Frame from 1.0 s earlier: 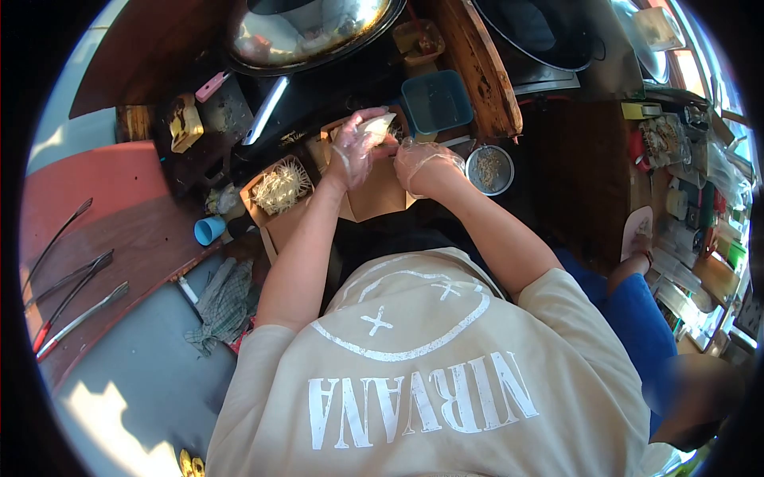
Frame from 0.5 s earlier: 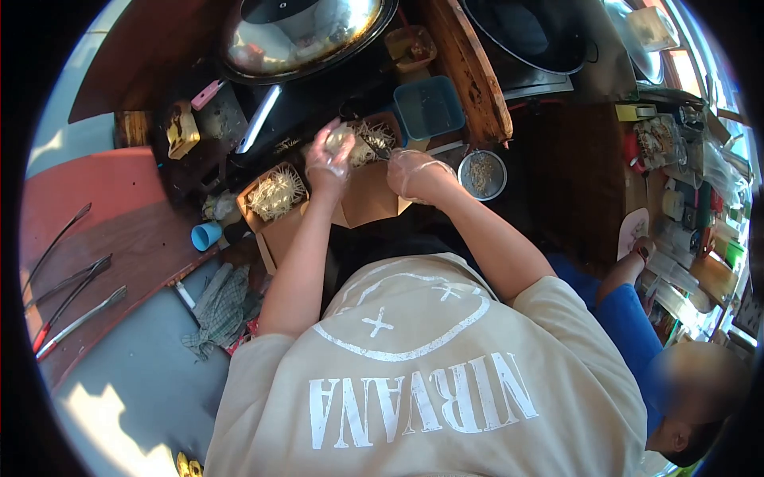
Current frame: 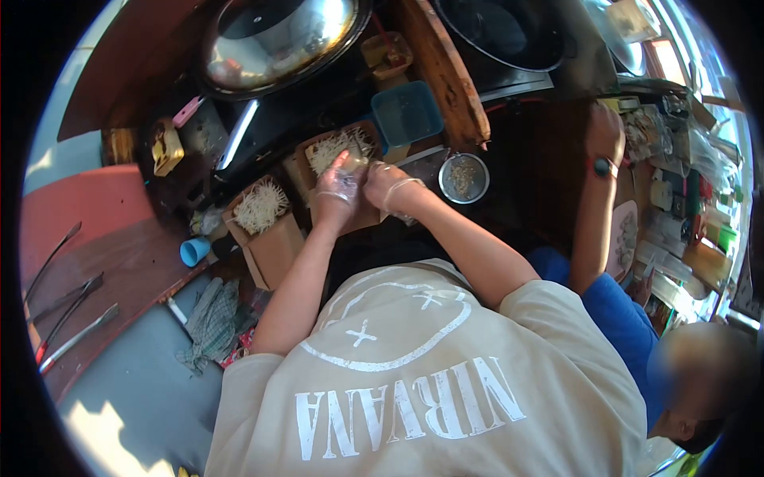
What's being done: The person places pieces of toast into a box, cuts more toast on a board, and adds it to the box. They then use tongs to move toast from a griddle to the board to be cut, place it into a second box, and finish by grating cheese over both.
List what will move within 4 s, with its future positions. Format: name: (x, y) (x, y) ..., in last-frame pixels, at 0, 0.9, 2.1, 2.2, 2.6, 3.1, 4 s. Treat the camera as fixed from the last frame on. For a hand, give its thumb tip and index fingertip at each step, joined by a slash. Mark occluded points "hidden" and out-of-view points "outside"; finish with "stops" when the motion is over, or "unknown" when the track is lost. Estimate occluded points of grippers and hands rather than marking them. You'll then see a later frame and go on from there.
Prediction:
pale cheese block: (353, 165) (357, 148) (317, 155) (316, 163) (316, 150) (310, 150) (391, 111)
small metal hand grater: (369, 162) (368, 147) (368, 156) (362, 162) (356, 166) (348, 171) (408, 127)
left hand: (364, 169)/(347, 152) (366, 157)/(353, 140) (328, 154)/(320, 149) (313, 167)/(310, 156) (313, 162)/(308, 145) (312, 154)/(300, 142) (80, 351)/(81, 353)
right hand: (373, 190)/(375, 186) (380, 190)/(380, 181) (384, 202)/(383, 193) (388, 207)/(380, 194) (363, 201)/(346, 173) (394, 197)/(387, 181) (423, 151)/(427, 123)

